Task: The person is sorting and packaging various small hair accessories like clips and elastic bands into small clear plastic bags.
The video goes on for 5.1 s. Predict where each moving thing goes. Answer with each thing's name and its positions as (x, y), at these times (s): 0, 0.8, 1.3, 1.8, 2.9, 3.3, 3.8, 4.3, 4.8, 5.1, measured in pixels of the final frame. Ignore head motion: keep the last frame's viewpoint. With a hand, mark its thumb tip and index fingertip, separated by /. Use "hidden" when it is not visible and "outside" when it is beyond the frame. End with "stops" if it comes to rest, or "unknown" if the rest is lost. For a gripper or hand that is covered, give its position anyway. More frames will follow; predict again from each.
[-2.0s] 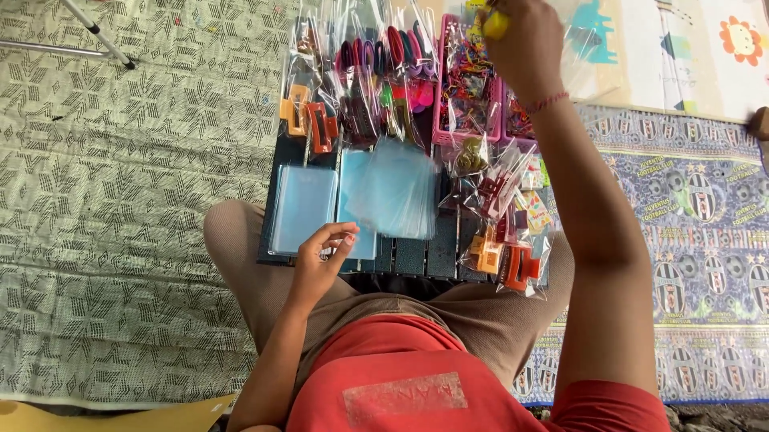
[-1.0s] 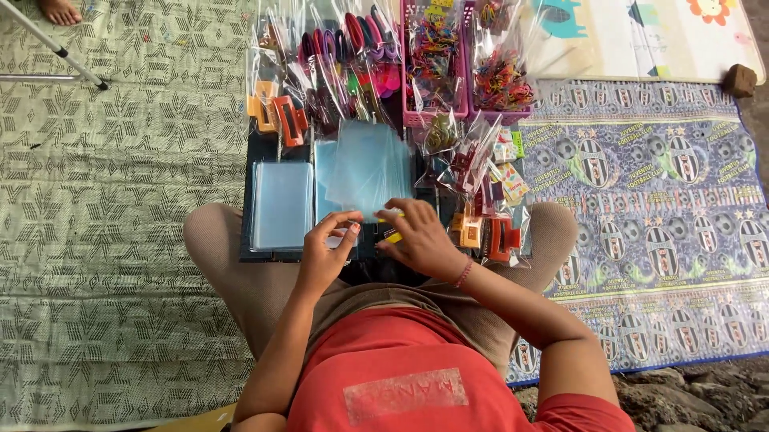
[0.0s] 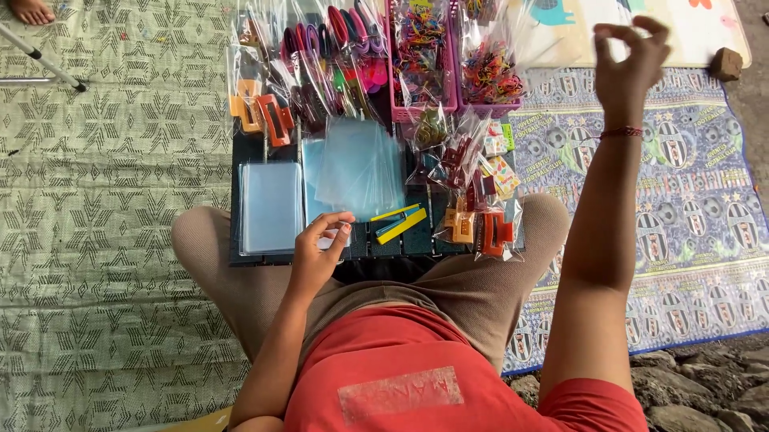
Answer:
clear bag of colorful elastic bands: (491, 70) (491, 70) (491, 70) (491, 70) (410, 193) (398, 192) (387, 201) (392, 200) (392, 203) (390, 194)
left hand: (351, 230)/(352, 217) (350, 232)/(352, 218) (350, 230)/(352, 217) (347, 234)/(348, 219) (415, 208)/(415, 189) (400, 197)/(405, 190) (366, 182)/(358, 159) (373, 189)/(372, 163) (375, 195)/(375, 169) (371, 192)/(375, 177)
right hand: (594, 33)/(596, 33) (739, 46)/(729, 52) (695, 154)/(695, 162) (551, 84)/(554, 65) (434, 161)/(425, 144) (425, 169)/(409, 170) (415, 174)/(412, 157) (410, 181)/(407, 155) (414, 182)/(408, 160) (412, 183)/(403, 165)

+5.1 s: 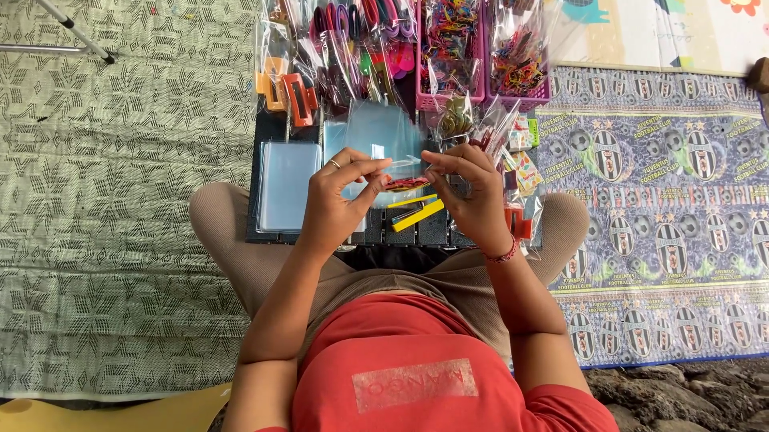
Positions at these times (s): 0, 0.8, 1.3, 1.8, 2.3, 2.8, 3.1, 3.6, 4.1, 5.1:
clear bag of colorful elastic bands: (406, 179) (407, 183) (403, 190) (408, 198) (392, 193) (370, 196) (371, 198) (374, 199) (374, 200) (381, 202)
colorful Spring label card: (525, 173) (525, 173) (525, 173) (525, 173) (525, 173) (526, 172) (527, 172) (530, 169) (532, 166) (545, 151)
left hand: (386, 176)/(392, 160) (386, 178)/(392, 161) (388, 173)/(393, 169) (403, 191)/(397, 156) (377, 183)/(380, 184) (361, 187)/(362, 186) (361, 189)/(362, 188) (363, 189)/(364, 189) (363, 190)/(365, 190) (369, 193)/(371, 193)
right hand: (428, 169)/(421, 151) (432, 170)/(423, 154) (432, 172)/(419, 165) (420, 179)/(413, 175) (551, 131)/(545, 125) (528, 165)/(536, 163) (524, 165)/(538, 164) (538, 160)/(542, 165) (542, 157)/(542, 160) (554, 155)/(552, 150)

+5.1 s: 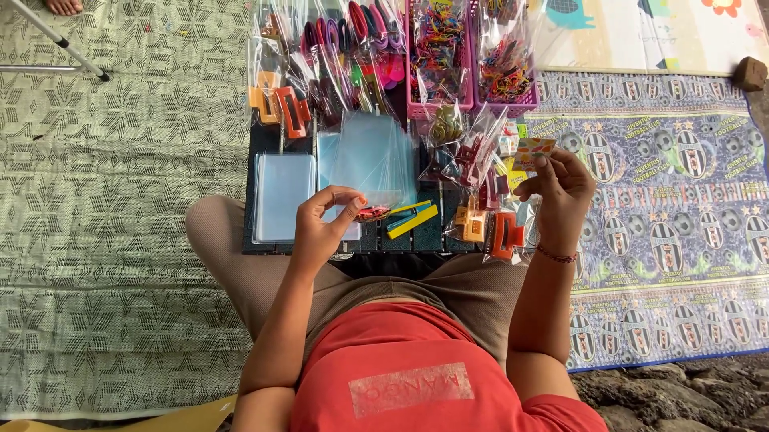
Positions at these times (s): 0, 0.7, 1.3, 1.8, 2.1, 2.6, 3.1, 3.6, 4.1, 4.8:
clear bag of colorful elastic bands: (374, 209) (379, 208) (405, 199) (408, 208) (406, 212) (408, 204) stops
colorful Spring label card: (533, 154) (514, 168) (444, 184) (416, 178) (420, 176) (417, 176) (412, 183) (412, 180) stops
left hand: (362, 200)/(363, 200) (368, 200)/(370, 199) (401, 193)/(402, 190) (401, 197)/(405, 189) (394, 189)/(406, 193) (406, 197)/(407, 192) (396, 186)/(401, 182) (394, 183)/(394, 177) stops
right hand: (543, 158)/(541, 153) (523, 168)/(514, 185) (465, 179)/(453, 178) (412, 197)/(416, 164) (422, 194)/(426, 162) (421, 184)/(419, 163) (422, 182)/(421, 182) (421, 182)/(418, 178) (420, 182)/(416, 177) (430, 173)/(429, 181)

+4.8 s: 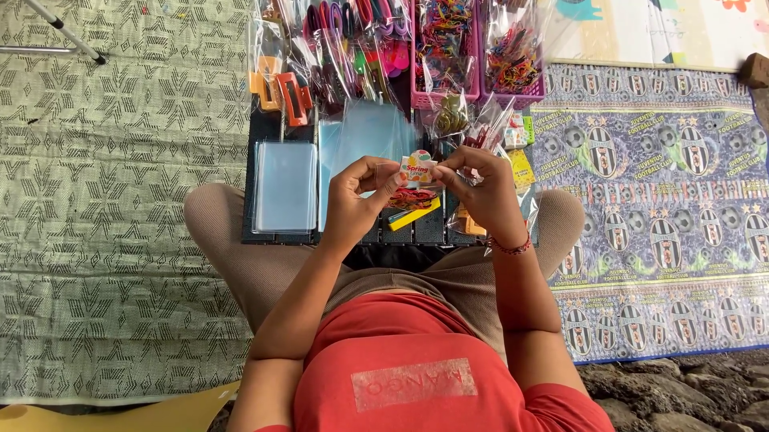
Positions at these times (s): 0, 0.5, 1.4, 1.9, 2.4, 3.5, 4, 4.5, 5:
yellow and blue stapler: (413, 214) (413, 214) (413, 214) (413, 214) (413, 214) (402, 218) (461, 154) (442, 142) (440, 149)
clear bag of colorful elastic bands: (412, 196) (411, 194) (418, 192) (415, 192) (414, 192) (382, 180) (395, 191) (400, 196) (399, 201)
colorful Spring label card: (417, 169) (422, 168) (422, 167) (414, 165) (418, 165) (379, 149) (403, 166) (402, 174) hidden
left hand: (402, 177)/(399, 168) (397, 173)/(397, 169) (413, 181)/(404, 159) (409, 180)/(405, 170) (402, 175)/(406, 170) (371, 163)/(368, 160) (392, 175)/(391, 171) (405, 179)/(405, 177) (407, 183)/(408, 179)
right hand: (435, 166)/(435, 174) (432, 167)/(430, 170) (427, 174)/(432, 170) (436, 162)/(430, 163) (430, 165)/(432, 167) (400, 234)/(394, 204) (477, 152)/(446, 152) (403, 163)/(433, 163) (400, 162)/(436, 174)

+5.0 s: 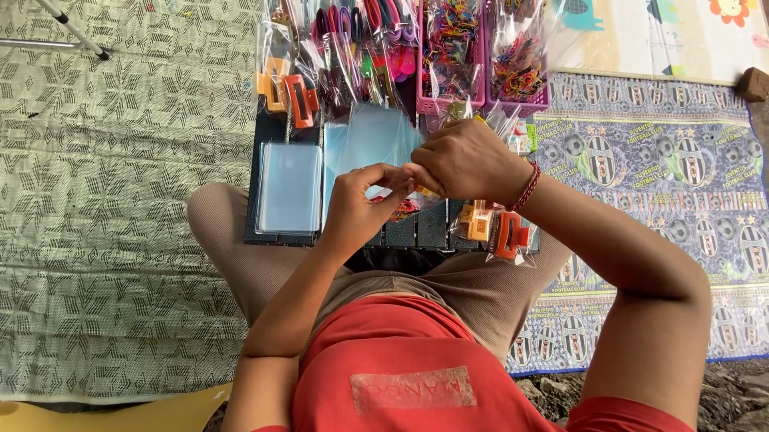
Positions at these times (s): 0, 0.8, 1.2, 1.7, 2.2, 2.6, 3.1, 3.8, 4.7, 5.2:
yellow and blue stapler: (449, 154) (441, 149) (452, 162) (513, 32) outside outside (412, 152) (406, 220) (418, 223) (418, 223)
clear bag of colorful elastic bands: (405, 204) (399, 197) (400, 192) (438, 61) (452, 14) (449, 51) stops
colorful Spring label card: hidden hidden (407, 171) (456, 21) outside (448, 11) stops
clear bag of colorful elastic bands: (518, 78) (518, 78) (518, 78) (518, 78) (518, 78) (518, 78) (518, 78) (518, 78) (519, 70) (456, 142)
left hand: (412, 186)/(413, 182) (406, 179)/(407, 176) (396, 179)/(395, 170) (374, 205)/(371, 182) (359, 203)/(360, 189) (362, 205)/(363, 191) (363, 202)/(364, 189) (341, 194)/(344, 182) (346, 202)/(347, 187) (417, 202)/(391, 144)
right hand: (406, 165)/(441, 178) (405, 162)/(428, 159) (428, 172)/(426, 163) (495, 37)/(497, 23) outside outside (398, 160)/(399, 145) (376, 230)/(382, 205) (569, 54)/(564, 59) (490, 108)/(486, 111)

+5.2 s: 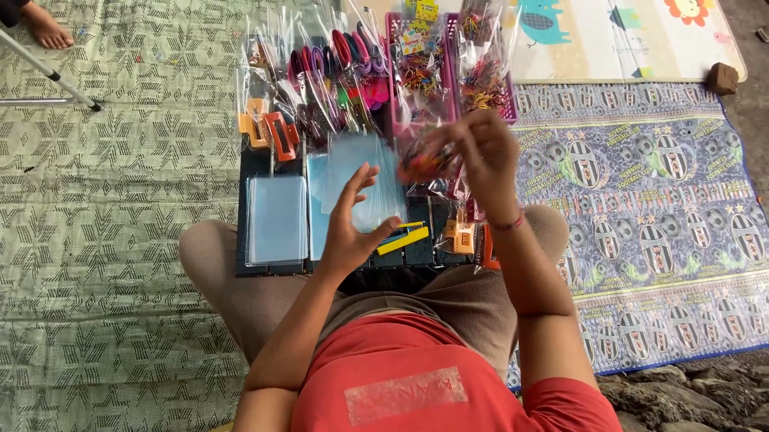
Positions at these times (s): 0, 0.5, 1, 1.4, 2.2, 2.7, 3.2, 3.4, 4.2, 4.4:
clear bag of colorful elastic bands: (428, 160) (397, 202) (400, 206) (398, 211) (393, 218) (389, 222) (387, 222) (389, 222) (393, 219) (395, 218)
left hand: (399, 219)/(370, 166) (394, 211)/(398, 199) (402, 224)/(400, 208) (398, 219)/(398, 208) (391, 207)/(393, 193) (377, 201)/(384, 199) (371, 200)/(365, 196) (372, 203)/(376, 199) (379, 208)/(381, 188) (380, 209)/(381, 187)
right hand: (456, 125)/(454, 128) (425, 176)/(422, 172) (438, 182)/(426, 177) (429, 186)/(416, 182) (424, 193)/(408, 190) (420, 198)/(404, 197) (417, 203)/(403, 200) (417, 204)/(406, 193) (414, 207)/(412, 182) (415, 206)/(412, 180)

